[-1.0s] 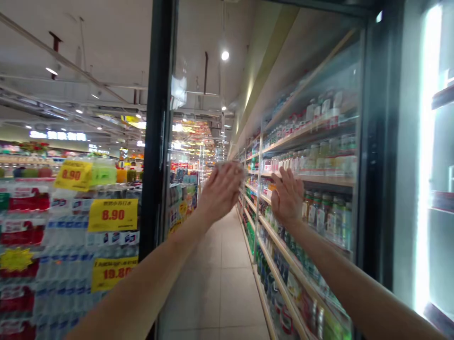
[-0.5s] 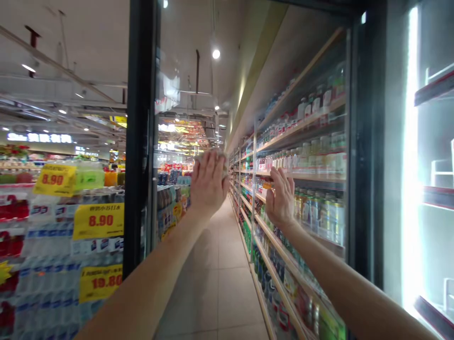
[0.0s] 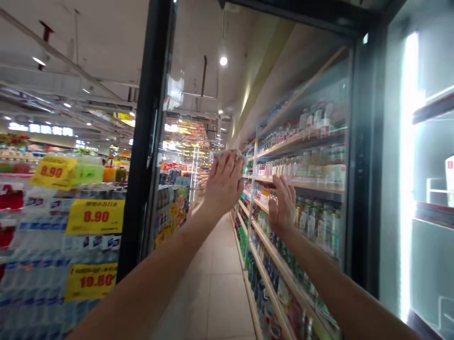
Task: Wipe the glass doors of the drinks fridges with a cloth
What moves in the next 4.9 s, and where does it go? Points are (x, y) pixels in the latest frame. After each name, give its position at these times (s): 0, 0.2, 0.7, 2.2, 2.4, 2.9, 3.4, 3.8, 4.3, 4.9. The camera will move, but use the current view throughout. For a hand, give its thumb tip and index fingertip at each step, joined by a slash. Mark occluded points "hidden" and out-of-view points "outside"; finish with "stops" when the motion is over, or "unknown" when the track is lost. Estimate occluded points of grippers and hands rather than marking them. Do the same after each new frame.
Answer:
crumpled patterned cleaning cloth: (231, 161) (252, 214) (246, 174) (209, 199) (173, 189) (208, 214) (196, 194) (181, 185) (219, 208) (190, 177)
left hand: (244, 189)/(247, 169) (254, 232)/(266, 214) (246, 186)/(254, 169) (212, 214)/(221, 195) (196, 219)/(201, 198) (215, 232)/(223, 214) (209, 215)/(213, 196) (202, 211)/(201, 189) (218, 220)/(224, 200) (211, 204)/(212, 182)
right hand: (272, 199)/(275, 178) (267, 202)/(266, 181) (269, 203)/(266, 184) stops

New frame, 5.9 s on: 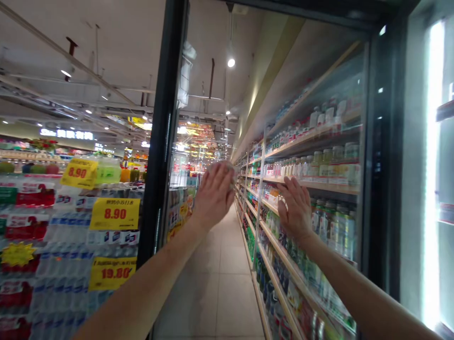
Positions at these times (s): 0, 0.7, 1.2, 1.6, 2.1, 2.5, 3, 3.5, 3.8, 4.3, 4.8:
crumpled patterned cleaning cloth: (222, 174) (224, 170) (238, 184) (251, 193) (227, 172) (216, 189) (300, 169) (291, 186) (333, 190) (355, 200) (322, 210)
left hand: (238, 198)/(239, 178) (238, 193)/(238, 172) (243, 204)/(247, 184) (249, 206)/(254, 185) (231, 187)/(219, 163) (207, 186)/(208, 171) (223, 200)/(213, 178) (223, 199)/(214, 177) (221, 202)/(213, 180) (219, 204)/(213, 183) (227, 234)/(232, 215)
right hand: (281, 200)/(277, 184) (282, 200)/(278, 186) (281, 200)/(278, 185) (281, 200)/(277, 185) (280, 201)/(279, 184) (216, 196)/(211, 177) (294, 174)/(291, 162) (283, 191)/(286, 176) (312, 193)/(318, 180) (335, 201)/(343, 186) (302, 213)/(308, 197)

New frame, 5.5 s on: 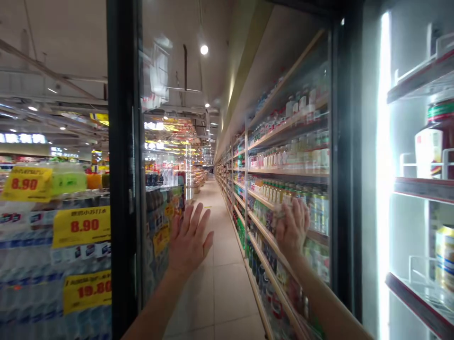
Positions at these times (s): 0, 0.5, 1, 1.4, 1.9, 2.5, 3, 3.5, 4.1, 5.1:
crumpled patterned cleaning cloth: (290, 212) (305, 216) (293, 219) (299, 227) (284, 235) (283, 233) (283, 216) (247, 235) (260, 217) (294, 199)
right hand: (277, 221)/(279, 204) (288, 222)/(294, 206) (279, 228)/(283, 211) (283, 235)/(289, 217) (277, 245)/(280, 227) (275, 244)/(275, 226) (270, 233)/(270, 215) (251, 236)/(246, 220) (253, 228)/(252, 210) (277, 210)/(281, 192)

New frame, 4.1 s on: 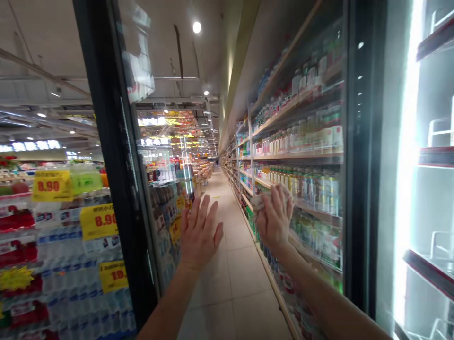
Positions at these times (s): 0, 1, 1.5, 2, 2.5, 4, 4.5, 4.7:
crumpled patterned cleaning cloth: (268, 201) (303, 181) (263, 201) (273, 181) (321, 136) (301, 107) (292, 109) (229, 132)
left hand: (220, 221)/(217, 202) (219, 221)/(217, 201) (219, 221)/(216, 201) (223, 215)/(221, 195) (236, 185)/(232, 163) (237, 186)/(230, 165) (188, 164)/(171, 141) (184, 161)/(168, 139)
right hand: (261, 213)/(260, 195) (286, 193)/(289, 174) (267, 204)/(262, 188) (266, 192)/(265, 173) (308, 145)/(315, 126) (286, 117)/(288, 102) (278, 117)/(282, 101) (234, 137)/(225, 121)

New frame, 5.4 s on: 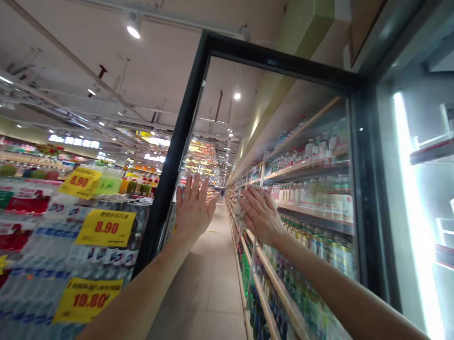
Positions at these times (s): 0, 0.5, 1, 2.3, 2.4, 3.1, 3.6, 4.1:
crumpled patterned cleaning cloth: (248, 202) (274, 194) (251, 228) (322, 230) (312, 235) (271, 248) (293, 226) (271, 241)
left hand: (214, 198)/(208, 178) (214, 198)/(208, 180) (214, 198)/(209, 179) (241, 244)/(243, 223) stops
right hand: (253, 203)/(247, 188) (258, 209)/(259, 191) (259, 227)/(254, 210) (307, 240)/(311, 222) (301, 244)/(304, 225) (274, 250)/(272, 231) (279, 242)/(280, 223) (271, 248)/(266, 230)

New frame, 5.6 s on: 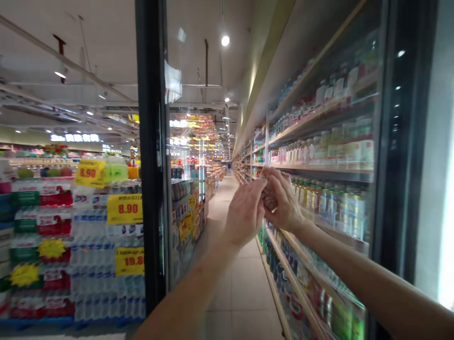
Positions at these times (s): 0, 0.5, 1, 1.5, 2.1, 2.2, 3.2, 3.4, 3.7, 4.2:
crumpled patterned cleaning cloth: (269, 195) (283, 184) (214, 145) (254, 185) (212, 190) (247, 206) (251, 174) (223, 163) (245, 198) (197, 185)
left hand: (259, 203)/(265, 181) (295, 212)/(301, 195) (239, 171)/(240, 149) (245, 197)/(254, 180) (235, 216)/(236, 198) (245, 219)/(251, 202) (268, 188)/(273, 175) (244, 181)/(240, 162) (248, 207)/(252, 190) (227, 201)/(222, 185)
right hand: (262, 206)/(271, 179) (302, 184)/(314, 159) (300, 184)/(306, 162) (292, 182)/(298, 162) (290, 183)/(297, 162) (291, 183)/(297, 161) (289, 185)/(290, 165) (288, 185)/(288, 165) (285, 184)/(285, 165) (284, 185)/(284, 165)

